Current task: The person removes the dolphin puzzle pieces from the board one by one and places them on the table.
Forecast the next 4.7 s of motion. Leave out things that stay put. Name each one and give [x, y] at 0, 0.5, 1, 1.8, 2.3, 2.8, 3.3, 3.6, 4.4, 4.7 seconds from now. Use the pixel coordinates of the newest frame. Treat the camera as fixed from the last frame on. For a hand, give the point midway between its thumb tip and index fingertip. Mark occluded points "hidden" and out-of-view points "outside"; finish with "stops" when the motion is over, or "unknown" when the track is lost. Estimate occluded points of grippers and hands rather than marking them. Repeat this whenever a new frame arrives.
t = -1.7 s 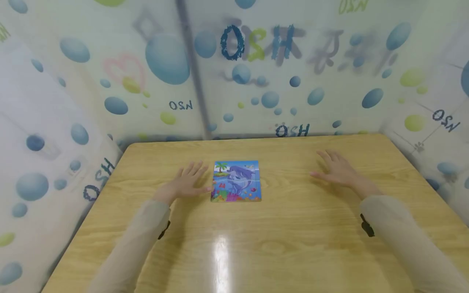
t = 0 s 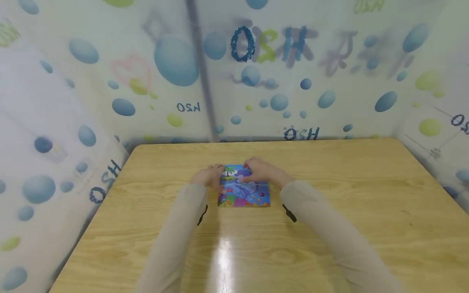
palm tree puzzle piece: [230, 171] [230, 171] [229, 171] [236, 165] [261, 159] [287, 166] [283, 168] stops
right hand: [238, 174] [227, 175] [226, 175] [234, 163] [259, 159] [284, 162] [282, 167] [281, 163] [257, 158] [243, 168]

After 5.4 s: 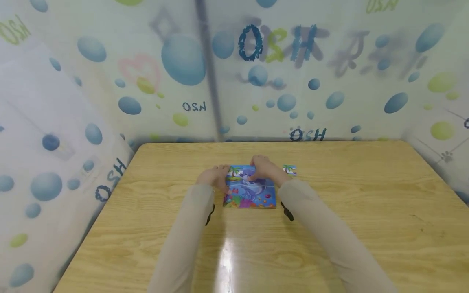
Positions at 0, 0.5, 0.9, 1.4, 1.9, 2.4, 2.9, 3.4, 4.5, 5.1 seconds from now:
purple dolphin head puzzle piece: [248, 172] [250, 170] [263, 165] [287, 166] [311, 165] [317, 168] stops
right hand: [245, 173] [247, 169] [259, 165] [284, 163] [308, 163] [314, 165] [312, 168] [312, 164] [272, 165] [258, 175]

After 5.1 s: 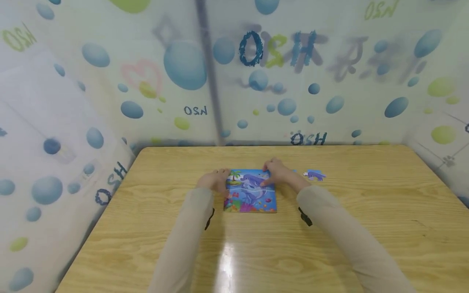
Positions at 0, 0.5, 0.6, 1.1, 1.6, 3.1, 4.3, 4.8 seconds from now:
blue sky corner puzzle piece: [265, 175] [265, 175] [265, 175] [264, 173] [268, 170] [296, 170] [342, 172] [340, 175]
right hand: [258, 179] [258, 178] [257, 178] [258, 173] [264, 171] [292, 167] [337, 168] [338, 171]

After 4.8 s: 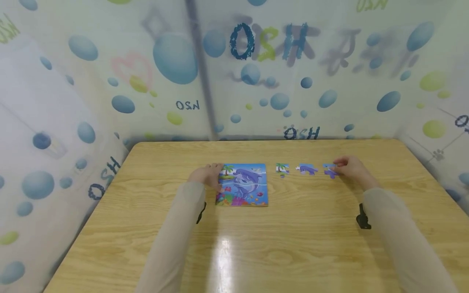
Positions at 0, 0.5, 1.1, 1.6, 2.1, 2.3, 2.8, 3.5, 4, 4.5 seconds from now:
blue shoreline puzzle piece: [226, 184] [226, 184] [226, 184] [226, 184] [226, 184] [226, 184] [226, 184] [227, 181] [228, 178] [236, 175]
right hand: [329, 166] [320, 156] [286, 152] [260, 157] [236, 168] [230, 173] [221, 182] [222, 183] [221, 180] [229, 174]

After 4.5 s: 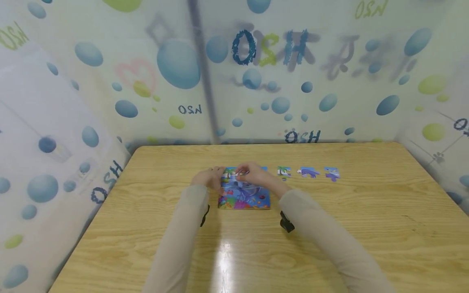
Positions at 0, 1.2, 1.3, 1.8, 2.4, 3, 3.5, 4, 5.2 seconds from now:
blue shoreline puzzle piece: [238, 178] [281, 186] [283, 187] [286, 190] stops
dolphin body center puzzle piece: [245, 189] [245, 189] [245, 189] [245, 189] [245, 189] [245, 189] [245, 189] [244, 185] [245, 177]
right hand: [231, 177] [277, 182] [279, 183] [284, 185] [273, 176] [246, 181] [239, 185] [238, 184] [238, 178]

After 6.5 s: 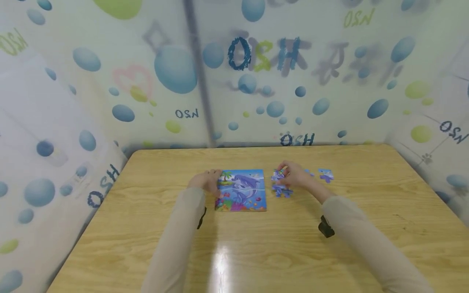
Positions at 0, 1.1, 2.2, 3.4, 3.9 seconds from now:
dolphin body center puzzle piece: [279, 179] [304, 188] stops
right hand: [274, 177] [301, 183] [302, 182] [257, 178] [250, 186]

